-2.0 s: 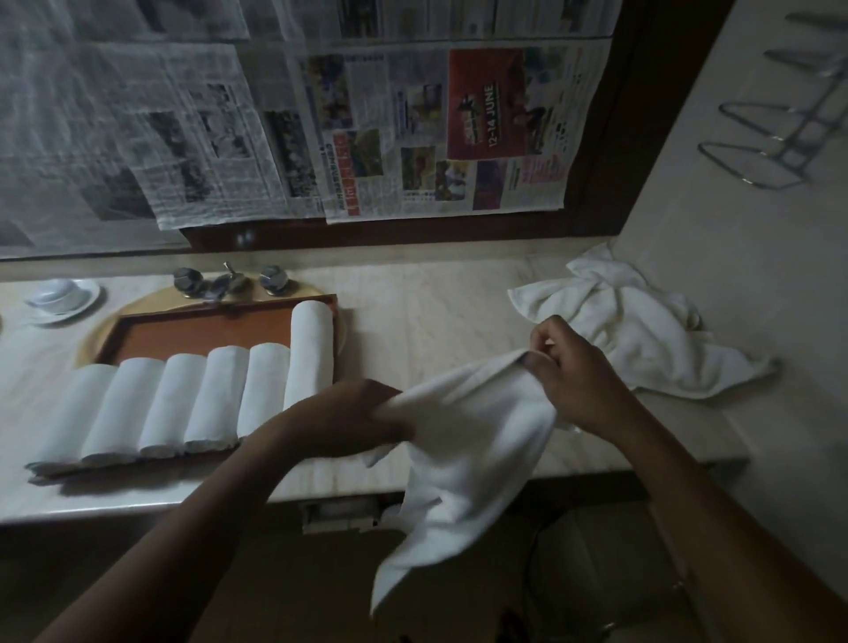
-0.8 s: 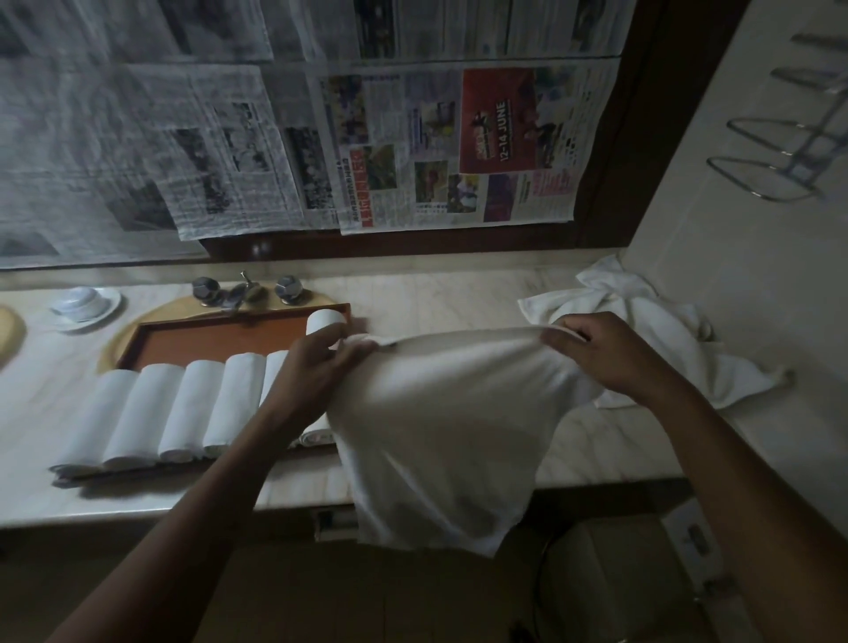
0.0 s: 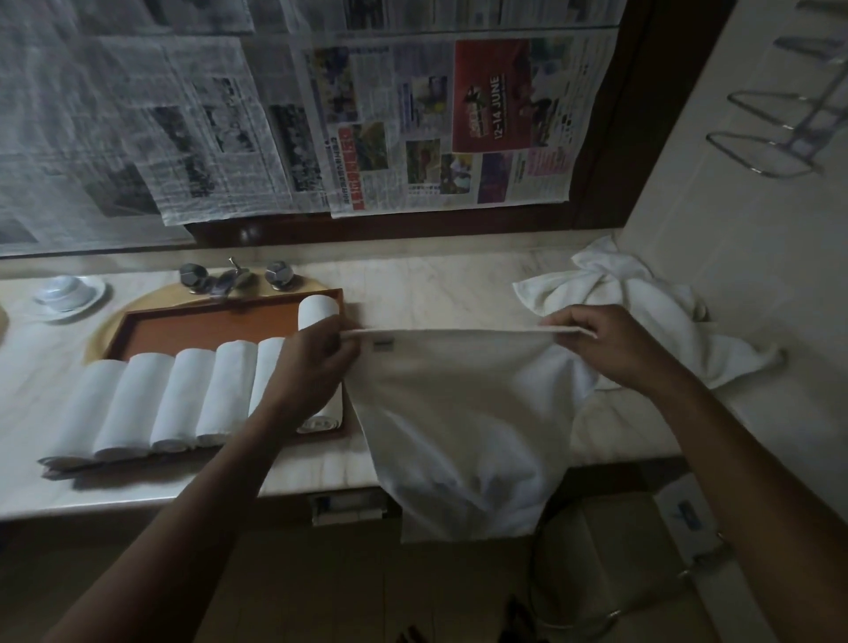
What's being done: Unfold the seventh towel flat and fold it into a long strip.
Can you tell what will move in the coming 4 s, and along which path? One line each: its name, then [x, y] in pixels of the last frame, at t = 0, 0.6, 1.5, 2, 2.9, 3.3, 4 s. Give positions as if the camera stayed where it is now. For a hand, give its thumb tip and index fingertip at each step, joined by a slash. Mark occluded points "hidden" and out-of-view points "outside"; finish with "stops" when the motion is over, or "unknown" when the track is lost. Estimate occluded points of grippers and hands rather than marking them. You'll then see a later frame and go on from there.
white hand towel with label: [466, 427] [489, 479] [461, 332] [458, 343] [467, 349] [463, 356] [465, 358]
crumpled pile of white towels: [643, 316] [643, 316] [643, 316] [643, 316] [641, 296] [619, 300] [619, 300]
left hand: [357, 341]/[362, 343] [388, 442]/[391, 458] [383, 230]/[379, 234] [426, 284]/[417, 270] [450, 321]/[440, 303] [433, 323]/[426, 303] [422, 397]/[407, 369]
right hand: [550, 337]/[541, 329] [570, 420]/[607, 434] [507, 233]/[512, 235] [462, 286]/[461, 275] [569, 281]/[575, 272] [489, 326]/[487, 308] [515, 369]/[522, 343]

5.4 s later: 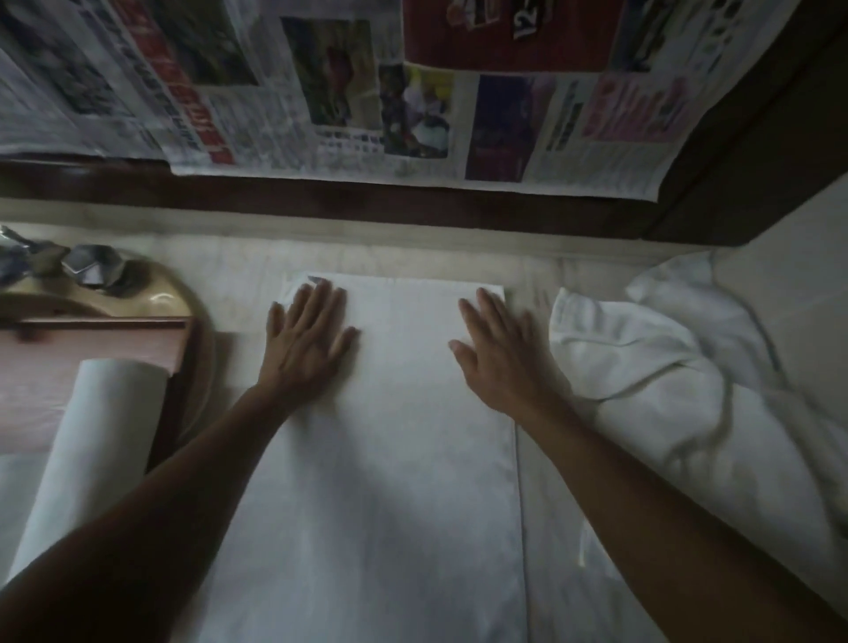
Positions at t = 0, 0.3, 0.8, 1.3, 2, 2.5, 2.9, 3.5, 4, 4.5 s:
white hand towel with label: [384, 477] [390, 465] [388, 471] [394, 474] [357, 446] [352, 450] [350, 448] [342, 458] [342, 476] [344, 479]
left hand: [349, 330]/[335, 291] [334, 337]/[315, 306] [527, 453]/[497, 421] [507, 441]/[501, 460] [314, 422]/[309, 445] [294, 428]/[287, 443] [297, 430]/[293, 441] [287, 481]/[267, 501] [281, 499]/[288, 523] [263, 511]/[254, 536]
right hand: [458, 344]/[469, 305] [496, 301]/[507, 279] [506, 270]/[508, 268] [504, 273]/[491, 261] [353, 274]/[359, 278] [361, 274]/[366, 275] [349, 321]/[342, 312] [354, 322]/[340, 305] [337, 353]/[322, 334] [337, 355]/[325, 334]

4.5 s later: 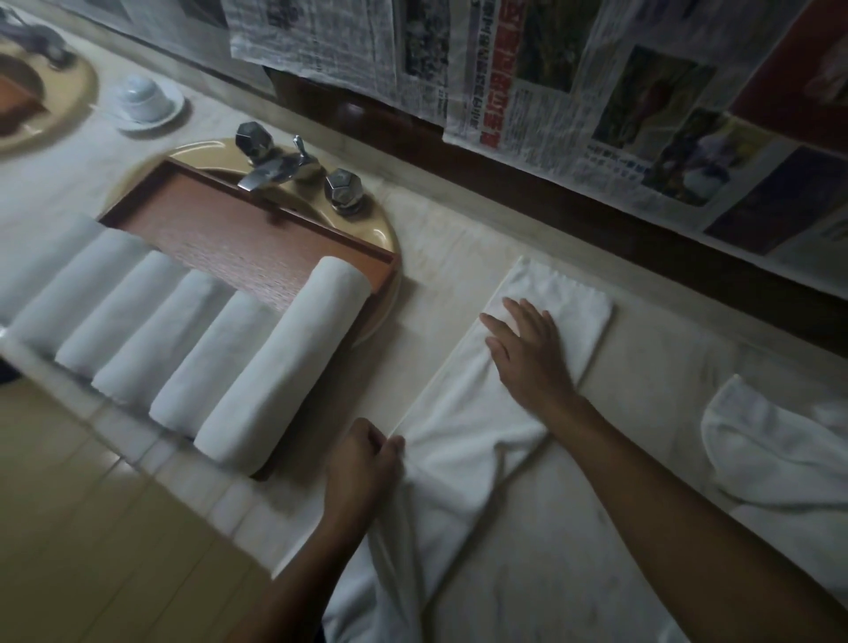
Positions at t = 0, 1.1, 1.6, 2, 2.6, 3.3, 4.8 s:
white hand towel with label: [464, 444] [456, 461] [444, 457] [427, 481] [391, 525] [417, 495] [483, 406]
left hand: [396, 434]/[383, 450] [358, 488]/[351, 508] [325, 569]/[335, 570] [304, 563]/[291, 579] outside [205, 640]/[215, 637] [481, 492]/[490, 438]
right hand: [495, 338]/[489, 316] [466, 397]/[454, 371] [421, 459]/[406, 428] [415, 467]/[405, 431] [370, 532]/[368, 479] [362, 533]/[371, 477] [513, 295]/[521, 272]

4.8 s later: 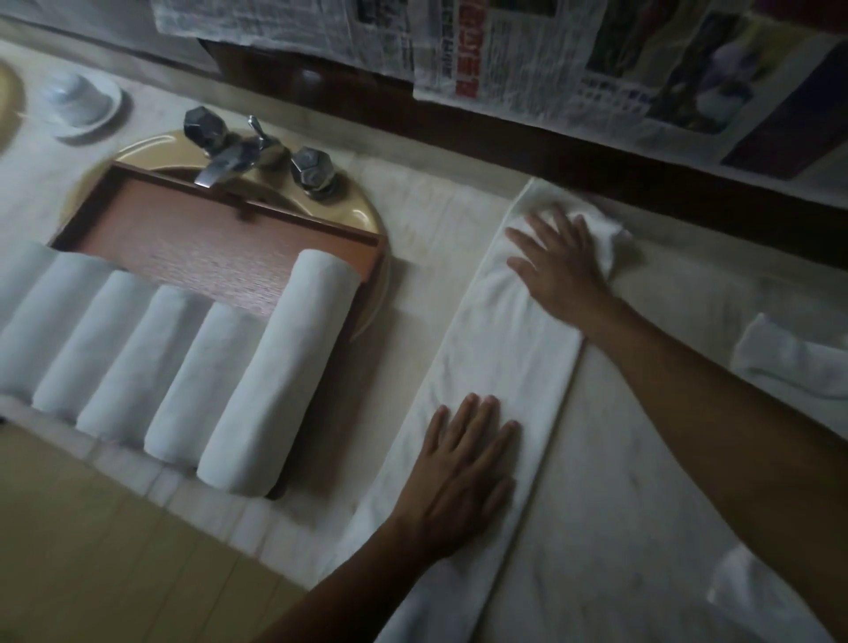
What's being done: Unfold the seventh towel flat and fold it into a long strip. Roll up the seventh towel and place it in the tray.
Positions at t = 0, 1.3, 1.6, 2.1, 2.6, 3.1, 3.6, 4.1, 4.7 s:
white hand towel with label: [497, 384] [503, 377] [502, 376] [500, 383] [496, 399] [495, 421] [493, 454] [494, 469] [494, 462]
left hand: [507, 476]/[509, 418] [503, 517]/[512, 453] [505, 524]/[515, 456] [478, 479]/[493, 426] [422, 550]/[445, 491] [363, 630]/[390, 591] [360, 618]/[372, 618] [370, 590]/[381, 589] [353, 620]/[379, 625]
right hand: [513, 261]/[518, 235] [469, 374]/[450, 344] [504, 257]/[496, 231] [507, 512]/[524, 470] [465, 559]/[486, 512] outside/[458, 596] outside outside outside

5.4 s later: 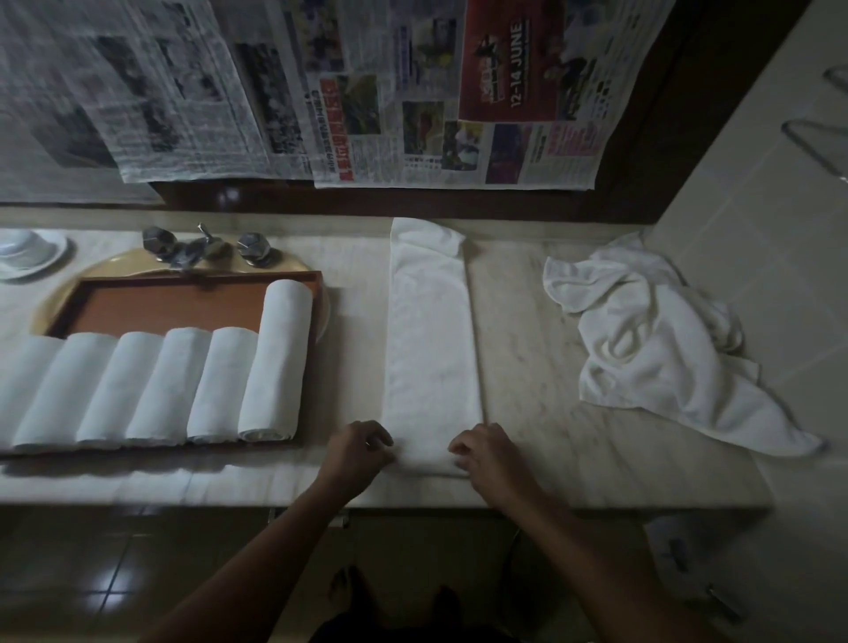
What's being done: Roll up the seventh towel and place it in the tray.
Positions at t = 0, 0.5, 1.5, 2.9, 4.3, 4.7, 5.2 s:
left hand: [390, 456]/[389, 447] [383, 482]/[406, 458] [395, 446]/[392, 428] [394, 458]/[389, 457] [394, 453]/[390, 442] [391, 429]/[380, 423] [390, 454]/[406, 415]
right hand: [459, 458]/[453, 453] [459, 473]/[448, 455] [458, 483]/[442, 445] [466, 459]/[458, 451] [469, 457]/[457, 442] [452, 476]/[441, 430] [461, 450]/[443, 409]

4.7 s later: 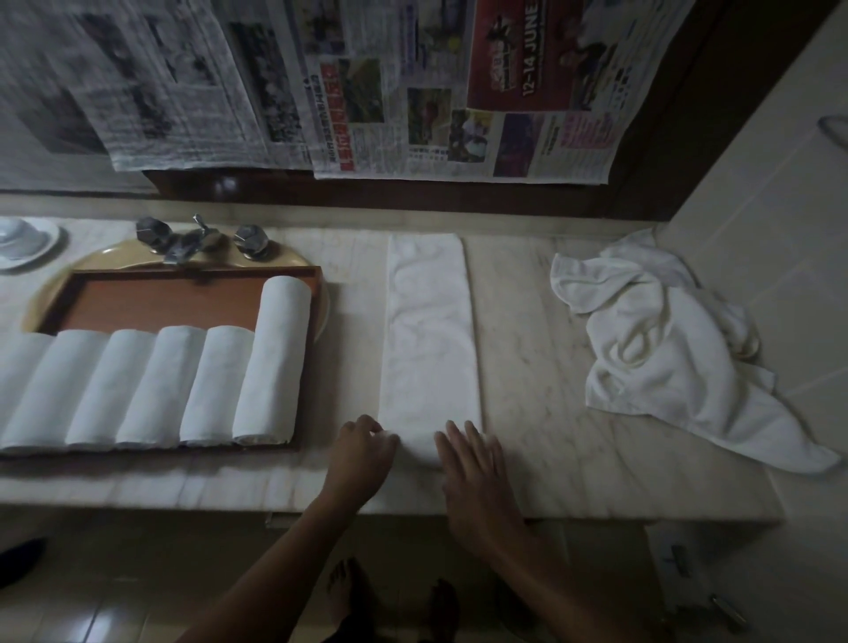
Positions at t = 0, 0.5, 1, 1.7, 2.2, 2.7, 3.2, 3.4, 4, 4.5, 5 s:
white hand towel with label: [431, 355] [430, 351] [430, 372] [430, 364] [432, 394] [430, 389] [432, 389] [433, 391] [428, 381] [429, 393] [429, 414]
left hand: [391, 434]/[379, 428] [389, 459]/[407, 419] [403, 470]/[396, 443] [396, 467]/[412, 410] [403, 488]/[403, 455] [400, 461]/[388, 439] [401, 461]/[392, 436] [399, 460]/[390, 438] [396, 434]/[374, 410] [399, 470]/[403, 420] [401, 467]/[396, 449]
right hand: [453, 484]/[442, 436] [463, 457]/[444, 414] [459, 462]/[456, 427] [455, 477]/[435, 417] [459, 491]/[452, 456] [462, 468]/[483, 440] [481, 459]/[492, 466] [481, 457]/[496, 466] [468, 478]/[460, 421] [466, 473]/[460, 427] [460, 469]/[463, 445]

